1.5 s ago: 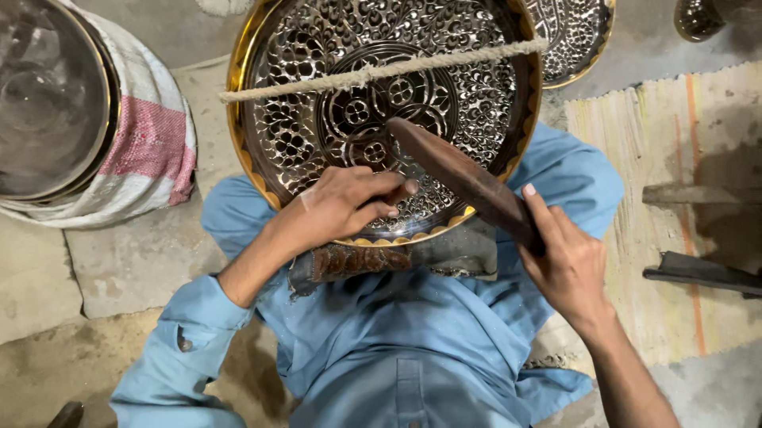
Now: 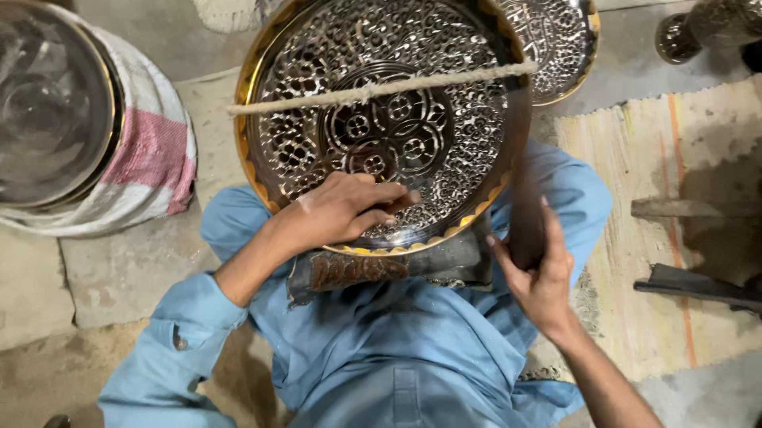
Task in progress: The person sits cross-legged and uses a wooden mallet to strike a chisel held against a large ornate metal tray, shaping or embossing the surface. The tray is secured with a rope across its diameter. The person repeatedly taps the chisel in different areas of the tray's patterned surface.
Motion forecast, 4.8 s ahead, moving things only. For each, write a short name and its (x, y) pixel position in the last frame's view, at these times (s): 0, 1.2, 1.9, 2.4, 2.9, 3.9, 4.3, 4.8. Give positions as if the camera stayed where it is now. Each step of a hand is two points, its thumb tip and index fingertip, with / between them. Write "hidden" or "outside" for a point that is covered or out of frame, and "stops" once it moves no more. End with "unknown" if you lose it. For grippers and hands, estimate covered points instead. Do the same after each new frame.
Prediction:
dark wooden mallet stick: (526, 204) (469, 200) (471, 195) (452, 199) (454, 199) (497, 217) (531, 191) (540, 239)
small chisel: (402, 201) (402, 195) (407, 199) (404, 197) (406, 200) (415, 201) stops
left hand: (386, 221)/(401, 193) (398, 215)/(412, 192) (396, 215)/(415, 189) (396, 212)/(413, 187) (399, 213)/(415, 187) (390, 217)/(421, 200) (399, 216)/(427, 188) (396, 217)/(424, 199)
right hand: (498, 244)/(527, 210) (512, 240)/(550, 194) (516, 249)/(539, 206) (496, 253)/(521, 214) (505, 251)/(533, 210) (497, 252)/(527, 211) (523, 253)/(570, 221) (508, 264)/(532, 226)

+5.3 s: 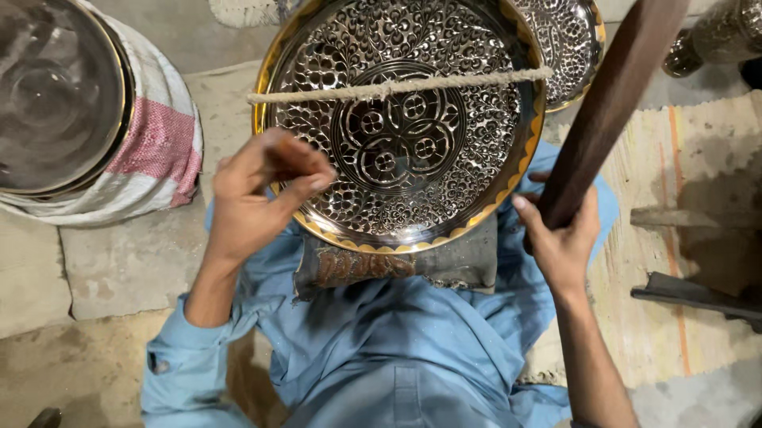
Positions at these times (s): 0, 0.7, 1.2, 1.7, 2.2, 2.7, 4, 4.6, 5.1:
dark wooden mallet stick: (605, 113) (588, 46) (590, 48) (622, 98) (652, 227) (566, 200) (495, 206) (552, 236) (499, 210)
small chisel: (300, 160) (213, 192) (229, 245) (404, 211) (444, 190) (447, 201) (438, 199) (447, 200) (440, 197)
left hand: (320, 176)/(308, 156) (238, 169)/(215, 178) (254, 227)/(245, 233) (402, 227)/(410, 198) (440, 212)/(466, 179) (433, 220)/(461, 197) (435, 214)/(448, 194) (431, 217)/(460, 198) (426, 216)/(451, 202)
right hand: (518, 203)/(550, 183) (515, 110)/(552, 75) (526, 100)/(560, 67) (545, 173)/(576, 155) (548, 262)/(578, 234) (550, 253)/(598, 214) (539, 260)/(566, 229) (531, 262)/(555, 226) (536, 265)/(571, 230)

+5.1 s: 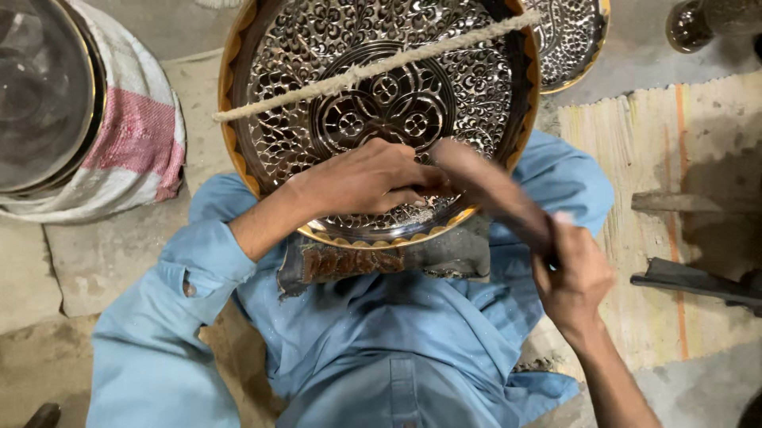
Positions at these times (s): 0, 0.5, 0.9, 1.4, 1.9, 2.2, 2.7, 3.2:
dark wooden mallet stick: (498, 196) (524, 191) (613, 218) (514, 178) (457, 168) (439, 182) (425, 184) (420, 190)
small chisel: (436, 184) (445, 185) (445, 188) (364, 181) (373, 198) (371, 211) (369, 213) hidden
left hand: (422, 204)/(447, 189) (430, 205)/(456, 180) (424, 208)/(452, 187) (387, 191)/(372, 178) (391, 189)/(385, 182) (387, 199)/(378, 194) (392, 201)/(391, 193) (384, 210)/(386, 204)
right hand: (535, 251)/(571, 215) (548, 246)/(592, 213) (543, 235)/(587, 221) (543, 239)/(569, 194) (571, 196)/(536, 158) (568, 178)/(514, 159) (556, 186)/(485, 161) (572, 187)/(502, 154)

